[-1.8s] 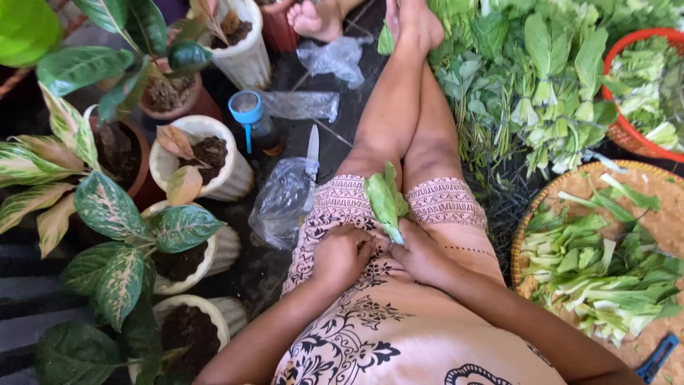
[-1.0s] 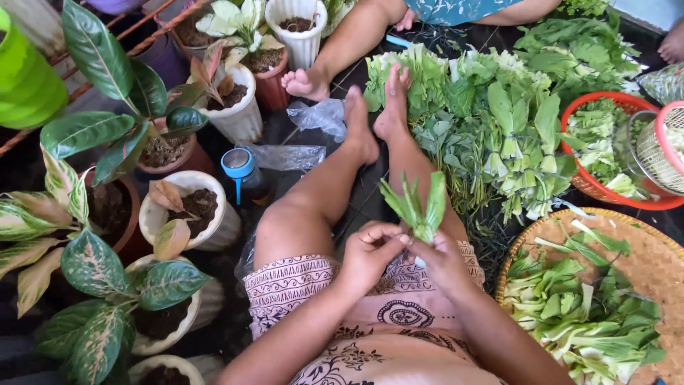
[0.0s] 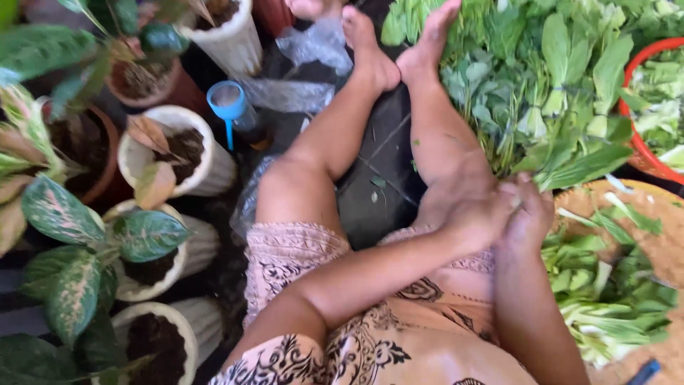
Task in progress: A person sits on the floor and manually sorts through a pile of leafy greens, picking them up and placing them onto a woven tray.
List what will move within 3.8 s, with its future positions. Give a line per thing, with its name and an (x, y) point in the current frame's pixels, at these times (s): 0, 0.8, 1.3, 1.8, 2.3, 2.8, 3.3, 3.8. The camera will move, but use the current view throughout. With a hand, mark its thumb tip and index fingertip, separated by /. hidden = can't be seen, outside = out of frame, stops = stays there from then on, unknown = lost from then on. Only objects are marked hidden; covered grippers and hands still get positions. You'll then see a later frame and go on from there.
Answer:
small bunch of bok choy: (561, 171) (593, 174) (594, 167) (561, 156) (545, 156) (543, 158) (598, 160) (646, 206)
thin gray tie strip: hidden hidden hidden hidden (498, 165) (509, 162) (543, 173) (533, 200)
left hand: (508, 188)/(484, 178) (415, 298)/(400, 294) (412, 308)/(391, 318) (418, 260)/(419, 232) (406, 183)/(390, 159) (402, 107)/(400, 98) (413, 203)/(406, 222) (439, 125)/(435, 115)
right hand: (530, 191)/(536, 186) (561, 179)/(558, 183) (582, 172)/(587, 167) (541, 168)/(544, 159) (518, 175)/(522, 167) (529, 173)/(533, 160) (563, 184)/(563, 183) (591, 224)/(600, 219)

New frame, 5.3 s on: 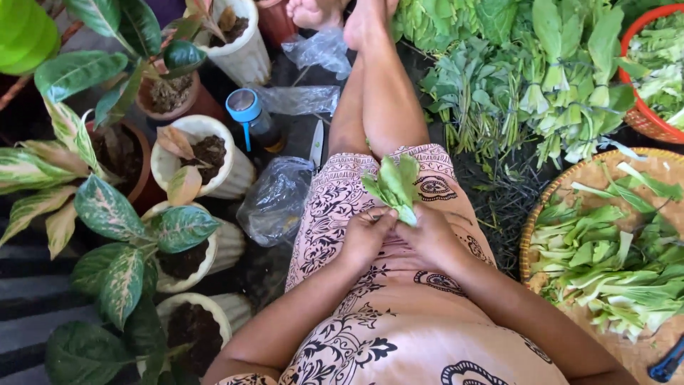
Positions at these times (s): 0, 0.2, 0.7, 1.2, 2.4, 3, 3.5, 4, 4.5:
small bunch of bok choy: (395, 190) (408, 182) (401, 194) (400, 203) (400, 197) (404, 202) stops
left hand: (391, 216)/(397, 214) (381, 211)/(387, 213) (378, 214)/(381, 212) (390, 226)/(391, 220) (403, 224)/(399, 223) (411, 227)/(397, 208) (407, 227)/(392, 208) (413, 233)/(410, 233) (410, 227)/(404, 235)
right hand: (394, 226)/(401, 221) (406, 212)/(410, 211) (392, 234)/(405, 221) (429, 228)/(419, 222) (403, 231)/(406, 227) (419, 230)/(416, 221) (423, 217)/(419, 208) (408, 219)/(402, 207) (422, 229)/(416, 218)

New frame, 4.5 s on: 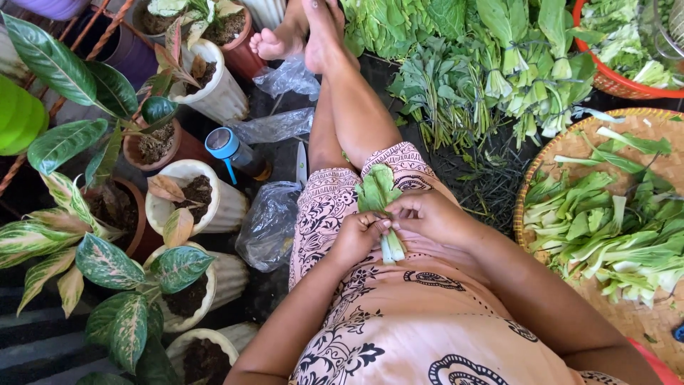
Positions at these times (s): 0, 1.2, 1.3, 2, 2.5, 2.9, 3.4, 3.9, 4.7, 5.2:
left hand: (391, 224)/(387, 233) (387, 227)/(388, 224) (386, 225)/(388, 223) (380, 223)/(380, 221) (381, 227)/(380, 229) (391, 227)/(381, 218) (384, 220)/(385, 224) (382, 221)/(382, 217) (381, 232)/(375, 210) (370, 221)/(361, 203)
right hand: (399, 224)/(391, 215) (391, 224)/(390, 221) (390, 225)/(389, 220) (396, 219)/(398, 221) (413, 212)/(418, 212) (397, 225)/(398, 219) (395, 227)/(393, 221) (392, 228)/(398, 226) (387, 230)/(394, 232) (399, 232)/(399, 228)

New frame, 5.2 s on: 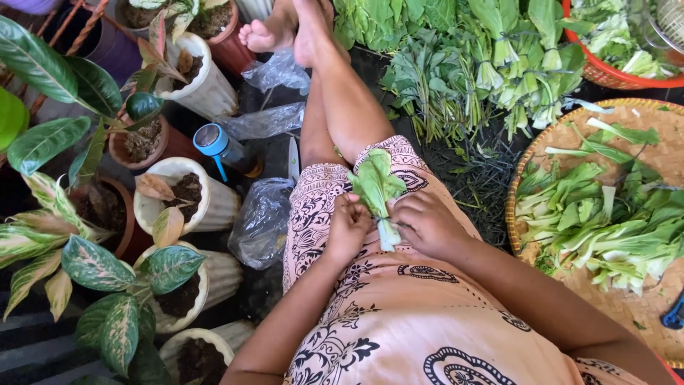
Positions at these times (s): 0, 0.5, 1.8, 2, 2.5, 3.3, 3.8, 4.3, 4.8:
small bunch of bok choy: (378, 194) (441, 116) hidden hidden hidden hidden hidden hidden hidden
small bunch of bok choy: hidden hidden hidden hidden (672, 255) outside (466, 189) (462, 201) (448, 199)
thin gray tie strip: hidden hidden hidden (420, 243) (405, 241) (389, 227) (413, 223) (406, 225) (399, 227)
left hand: (367, 217)/(358, 198) (390, 209)/(377, 184) (434, 211)/(438, 206) (404, 254)/(399, 253) (388, 258)/(387, 244) (377, 234)/(377, 214) (495, 221)/(497, 214) (486, 219)/(488, 226) (480, 212)/(479, 226)
right hand: (396, 227)/(396, 223) (451, 157)/(464, 137) (479, 212)/(475, 208) (475, 242)/(469, 237) (613, 258)/(622, 264) (665, 243)/(662, 243) (471, 248)/(474, 242) (638, 227)/(630, 240) (475, 232)/(477, 231)

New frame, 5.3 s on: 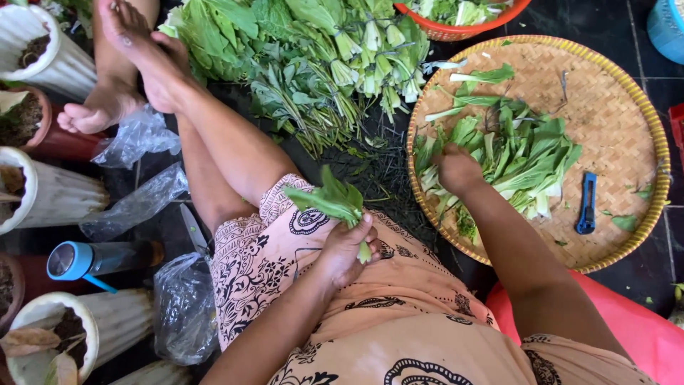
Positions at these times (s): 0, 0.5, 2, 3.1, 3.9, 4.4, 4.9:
small bunch of bok choy: (337, 206) (341, 213) (276, 221) (279, 237) (282, 234) stops
thin gray tie strip: (297, 260) (295, 262) hidden hidden hidden hidden (327, 244)
left hand: (370, 211)/(374, 223) (363, 209)/(382, 222) (276, 253)/(296, 253) (291, 268)/(294, 265) (297, 260)/(296, 257) (297, 260)/(295, 257) (297, 264)/(298, 262)
right hand: (442, 166)/(432, 164) (487, 119)/(487, 119) (319, 250)/(309, 228) (308, 275)/(312, 252) (322, 259)/(319, 250) (315, 250)/(312, 237) (317, 274)/(319, 265)

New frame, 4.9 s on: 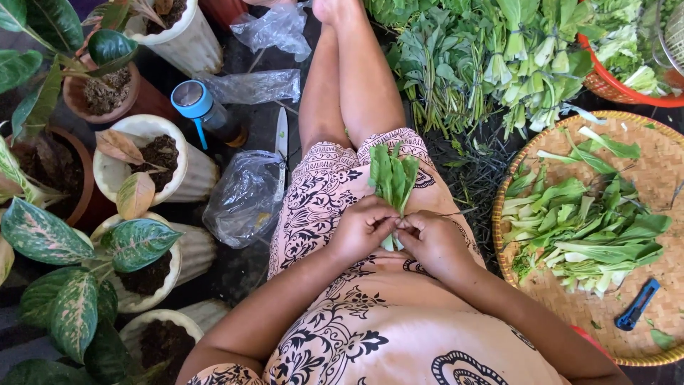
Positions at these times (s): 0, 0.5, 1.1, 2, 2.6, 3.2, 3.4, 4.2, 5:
thin gray tie strip: (427, 217) (425, 212) (407, 208) hidden hidden hidden hidden hidden hidden
right hand: (399, 238)/(402, 232) (428, 222)/(432, 222) (400, 219)/(402, 215) (398, 219)/(398, 216) (394, 223)/(395, 224) (394, 217)/(396, 214) (396, 215)/(396, 214) (413, 213)/(408, 214) (393, 214)/(390, 207)

